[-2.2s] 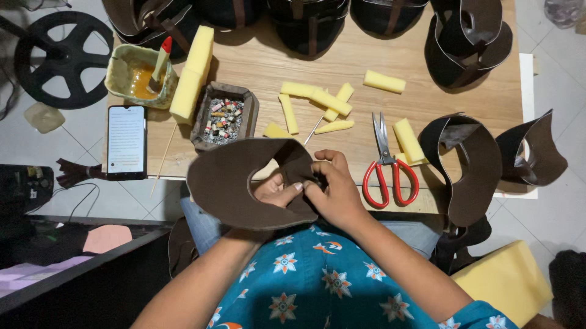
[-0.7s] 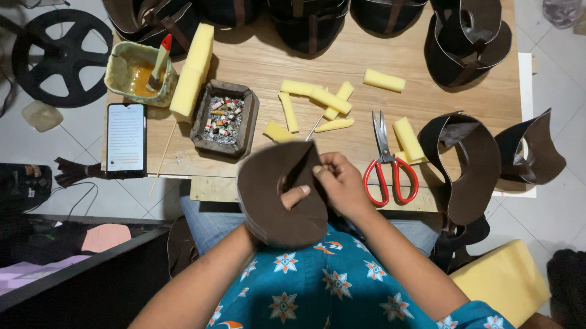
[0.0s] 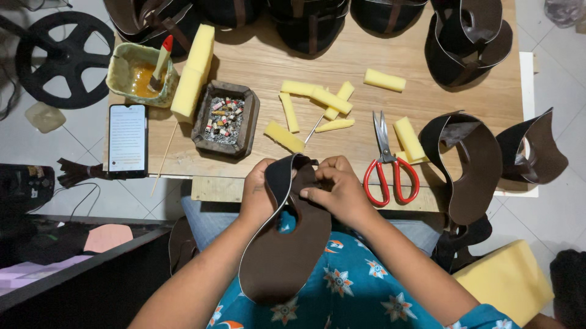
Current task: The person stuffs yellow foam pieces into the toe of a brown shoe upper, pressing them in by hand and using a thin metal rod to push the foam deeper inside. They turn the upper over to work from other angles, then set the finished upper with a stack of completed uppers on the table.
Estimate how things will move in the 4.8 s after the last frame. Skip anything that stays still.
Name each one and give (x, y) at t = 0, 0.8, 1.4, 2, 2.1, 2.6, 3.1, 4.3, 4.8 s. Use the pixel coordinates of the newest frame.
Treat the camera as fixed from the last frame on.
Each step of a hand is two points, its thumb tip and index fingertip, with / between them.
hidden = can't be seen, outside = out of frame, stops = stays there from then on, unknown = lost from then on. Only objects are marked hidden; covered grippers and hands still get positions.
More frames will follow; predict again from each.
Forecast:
brown and black shoe upper: (288, 233) (286, 236) (283, 224) (274, 212) (281, 218) (287, 201) (298, 200) (307, 188) (296, 203)
left hand: (294, 174)/(286, 175) (290, 173)/(287, 168) (294, 166)/(293, 162) (306, 206)/(306, 180) (303, 186)/(308, 178) (301, 180)/(300, 169) (299, 178)/(299, 167) (302, 176)/(305, 168) (302, 177)/(301, 171)
right hand: (304, 194)/(316, 183) (298, 203)/(295, 190) (309, 184)/(324, 179) (312, 183)/(313, 178) (312, 183)/(315, 178) (313, 183)/(326, 165) (311, 190)/(317, 184) (310, 188)/(318, 177) (307, 185)/(319, 178)

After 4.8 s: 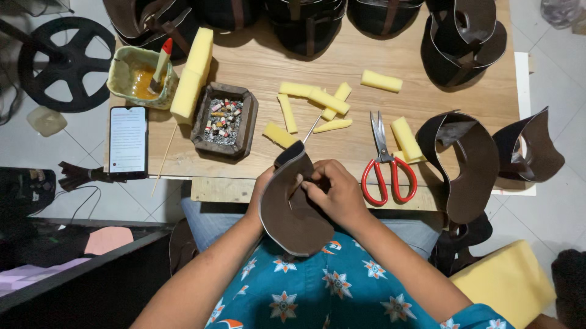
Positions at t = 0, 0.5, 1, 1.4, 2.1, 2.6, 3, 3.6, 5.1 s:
brown and black shoe upper: (295, 203) (305, 202) (302, 172) (332, 151) (339, 144) (349, 151) (313, 182) (292, 226) (307, 245)
left hand: (301, 178)/(299, 171) (302, 180)/(305, 172) (300, 181)/(305, 174) (312, 178)/(309, 150) (295, 152)/(290, 134) (320, 174)/(319, 144) (294, 185)/(307, 169) (294, 167)/(301, 172) (301, 174)/(299, 167)
right hand: (305, 185)/(317, 178) (317, 177)/(324, 161) (317, 173)/(315, 168) (335, 147)/(336, 141) (333, 144)/(332, 133) (319, 144)/(329, 142) (321, 183)/(315, 172) (302, 174)/(312, 172) (311, 185)/(313, 181)

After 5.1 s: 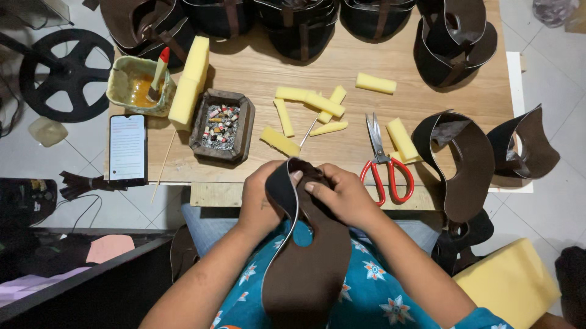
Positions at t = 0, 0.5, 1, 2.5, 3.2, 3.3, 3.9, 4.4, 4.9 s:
brown and black shoe upper: (307, 247) (298, 239) (282, 234) (271, 208) (276, 209) (277, 209) (281, 196) (291, 227) (274, 222)
left hand: (298, 176)/(297, 169) (295, 175)/(291, 170) (300, 182)/(301, 170) (307, 191)/(305, 190) (303, 183)/(303, 180) (307, 190)/(306, 177) (305, 181)/(298, 174) (305, 181)/(302, 181) (306, 198)/(309, 183)
right hand: (310, 187)/(312, 183) (308, 190)/(314, 181) (314, 192)/(320, 185) (314, 196)/(315, 188) (310, 192)/(317, 184) (312, 191)/(318, 184) (322, 190)/(328, 187) (318, 185)/(317, 183) (315, 185)/(314, 185)

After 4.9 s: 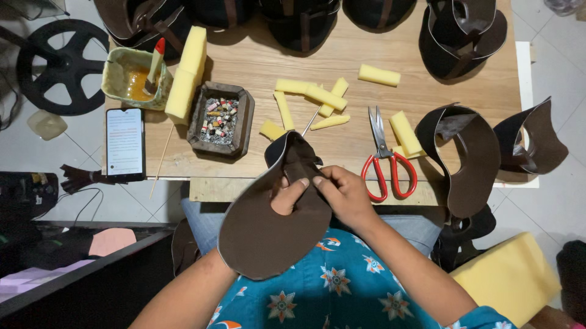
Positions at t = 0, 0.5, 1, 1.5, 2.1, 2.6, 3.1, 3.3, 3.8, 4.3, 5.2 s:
brown and black shoe upper: (275, 218) (277, 202) (274, 173) (346, 132) (345, 113) (344, 115) (315, 151) (367, 148) (286, 201) (300, 241) (268, 213)
left hand: (307, 194)/(310, 178) (304, 195)/(299, 168) (308, 186)/(313, 173) (299, 175)/(300, 142) (294, 134)/(295, 132) (303, 144)/(282, 118) (295, 146)/(293, 136) (305, 177)/(304, 144) (306, 171)/(309, 158) (309, 182)/(314, 162) (277, 156)/(278, 147)
right hand: (316, 180)/(315, 180) (312, 183)/(317, 176) (317, 173)/(316, 175) (349, 151)/(351, 157) (323, 130)/(321, 114) (327, 132)/(326, 126) (318, 154)/(316, 144) (328, 146)/(328, 140) (313, 166)/(315, 160) (316, 171)/(315, 163) (336, 161)/(331, 139)

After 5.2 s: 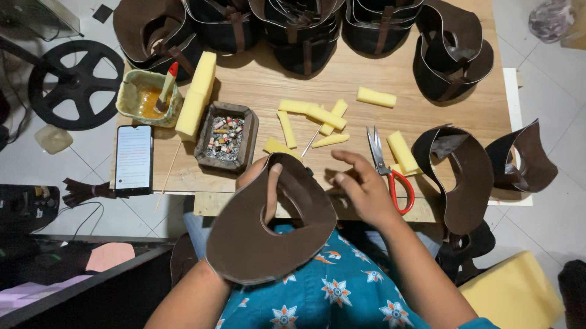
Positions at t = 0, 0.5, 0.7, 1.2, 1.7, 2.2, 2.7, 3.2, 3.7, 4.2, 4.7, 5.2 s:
brown and black shoe upper: (270, 227) (329, 164) (338, 147) (324, 149) (317, 120) (281, 125) outside (302, 4) stops
brown and black shoe upper: (459, 177) (459, 177) (459, 177) (459, 177) (459, 177) (459, 177) (459, 177) (459, 177) (455, 150) (320, 178) (276, 214) (305, 193)
left hand: (280, 171)/(280, 163) (287, 180)/(297, 164) (320, 205)/(327, 191) (332, 236)/(324, 222) (309, 200)/(285, 157) (288, 185)/(287, 168) (291, 185)/(283, 174) (287, 190)/(281, 181) (287, 173)/(303, 175) (323, 224)/(343, 215) (290, 181)/(294, 172) (272, 153)/(274, 147)
right hand: (336, 177)/(331, 156) (337, 204)/(336, 197) (349, 195)/(344, 182) (353, 200)/(338, 181) (353, 177)/(346, 159) (294, 171)/(303, 150) (298, 0)/outside (377, 152)/(390, 135) (410, 193)/(413, 181) (364, 218)/(361, 210) (374, 204)/(393, 184) (382, 200)/(396, 179)

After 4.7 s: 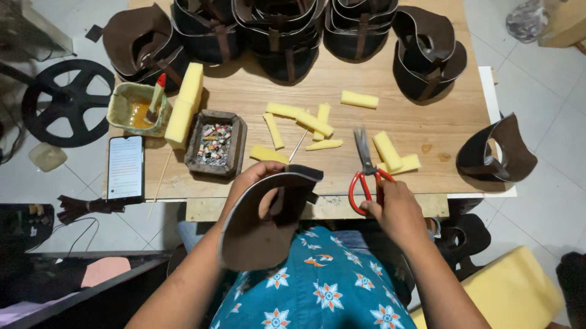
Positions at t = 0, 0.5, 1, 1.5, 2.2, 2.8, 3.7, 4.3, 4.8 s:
brown and black shoe upper: (266, 215) (293, 192) (272, 167) (316, 196) (318, 197) (271, 157) (252, 184) (255, 224) (257, 211)
red-handled scissors: (368, 172) (368, 171) (334, 204) (309, 181) (306, 182) (375, 162) (414, 148) stops
yellow foam piece: (386, 151) (386, 151) (386, 151) (386, 151) (386, 151) (386, 151) (373, 149) (306, 187) (309, 177)
left hand: (280, 184)/(284, 175) (261, 157)/(263, 152) (260, 135)/(258, 133) (283, 130)/(280, 126) (283, 136)/(281, 132) (254, 143)/(248, 136) (273, 184)/(273, 159) (306, 221)/(317, 209) (293, 202)/(288, 189)
right hand: (363, 202)/(381, 182) (372, 199)/(385, 178) (338, 224)/(337, 210) (337, 225)/(333, 208) (340, 233)/(335, 212) (380, 177)/(395, 162) (365, 159)/(382, 142) (310, 186)/(304, 189) (316, 185)/(318, 177)

